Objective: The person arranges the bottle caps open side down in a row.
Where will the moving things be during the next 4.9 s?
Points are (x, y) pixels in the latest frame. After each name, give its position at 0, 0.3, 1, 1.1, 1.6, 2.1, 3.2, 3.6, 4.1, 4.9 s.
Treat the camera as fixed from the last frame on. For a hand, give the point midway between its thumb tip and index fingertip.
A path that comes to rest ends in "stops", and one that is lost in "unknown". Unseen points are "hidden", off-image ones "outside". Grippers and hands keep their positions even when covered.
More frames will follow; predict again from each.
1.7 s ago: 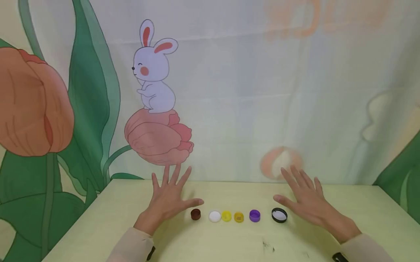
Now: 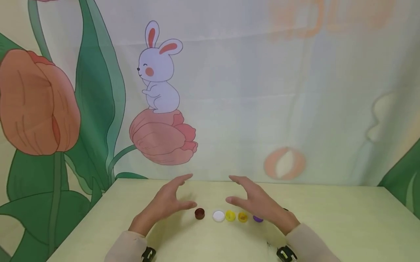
brown bottle cap: (199, 214) (199, 214) (199, 214) (199, 214) (199, 214) (199, 214) (200, 208) (198, 203) stops
left hand: (196, 184) (196, 186) (196, 192) (196, 192) (196, 197) (197, 205) (199, 205) (198, 200) (198, 198) (198, 195)
right hand: (227, 183) (218, 186) (205, 195) (205, 195) (202, 200) (202, 205) (202, 203) (200, 200) (201, 198) (203, 197)

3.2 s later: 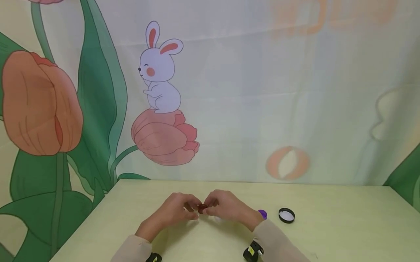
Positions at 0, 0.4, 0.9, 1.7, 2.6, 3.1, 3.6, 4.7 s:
brown bottle cap: (201, 209) (200, 204) (200, 201) (201, 201) (200, 202) (198, 208) (198, 211) (195, 227)
left hand: (201, 205) (200, 200) (200, 198) (200, 196) (201, 199) (200, 204) (199, 207) (195, 222)
right hand: (204, 204) (201, 200) (203, 198) (205, 198) (202, 199) (201, 203) (202, 207) (199, 222)

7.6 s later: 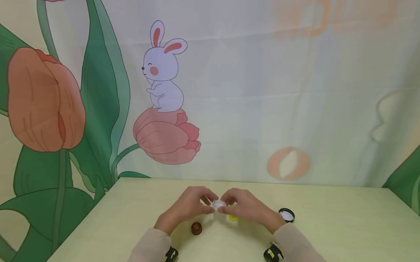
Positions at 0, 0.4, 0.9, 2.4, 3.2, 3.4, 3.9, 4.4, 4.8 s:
white bottle cap: (219, 206) (216, 199) (219, 197) (220, 202) (216, 220) (216, 223) (215, 227) stops
left hand: (215, 199) (216, 196) (217, 195) (219, 200) (215, 215) (214, 218) stops
right hand: (219, 201) (219, 194) (222, 194) (222, 200) (219, 215) (219, 218) (219, 222) (220, 223) (222, 217)

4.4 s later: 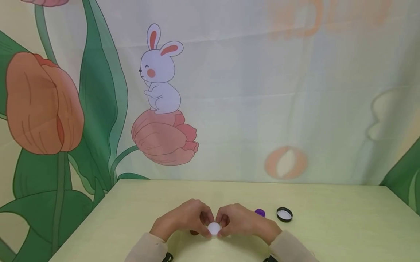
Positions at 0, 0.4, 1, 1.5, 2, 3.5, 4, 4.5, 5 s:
yellow bottle cap: (231, 215) (231, 215) (231, 215) (230, 215) (231, 214) (229, 201) stops
left hand: (211, 222) (213, 220) (223, 203) (225, 207) (225, 208) (225, 198) stops
right hand: (218, 223) (220, 217) (231, 200) (233, 205) (231, 208) (229, 198) (230, 196) (230, 194) (227, 199)

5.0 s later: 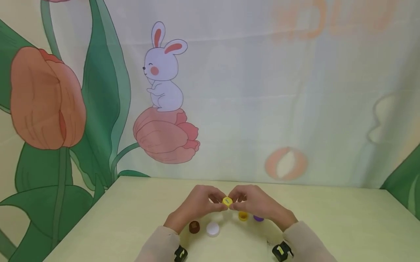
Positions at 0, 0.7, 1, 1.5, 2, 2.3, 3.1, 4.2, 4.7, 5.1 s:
yellow bottle cap: (227, 202) (228, 205) (229, 208) (231, 215) (230, 225) (231, 227) stops
left hand: (226, 199) (226, 203) (225, 204) (226, 212) (226, 219) (227, 221) (229, 211) (237, 206) stops
right hand: (227, 198) (229, 202) (229, 204) (231, 211) (231, 220) (232, 222) (234, 211) (242, 206) (242, 209) (242, 210)

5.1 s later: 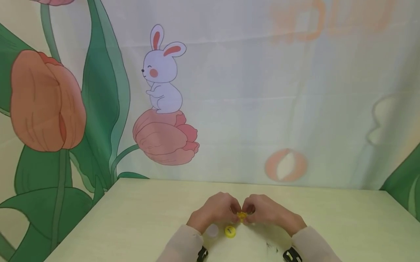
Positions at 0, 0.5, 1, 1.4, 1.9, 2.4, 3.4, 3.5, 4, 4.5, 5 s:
orange bottle cap: (242, 215) (239, 205) (240, 202) (241, 202) (240, 202) (242, 204) (245, 225) (245, 226) (246, 230) stops
left hand: (237, 210) (237, 200) (236, 199) (237, 197) (238, 199) (239, 202) (241, 220) (241, 222) (241, 224) (242, 222) (246, 209)
right hand: (241, 211) (239, 201) (240, 199) (240, 198) (240, 199) (241, 202) (245, 220) (245, 222) (246, 225) (247, 222) (250, 207)

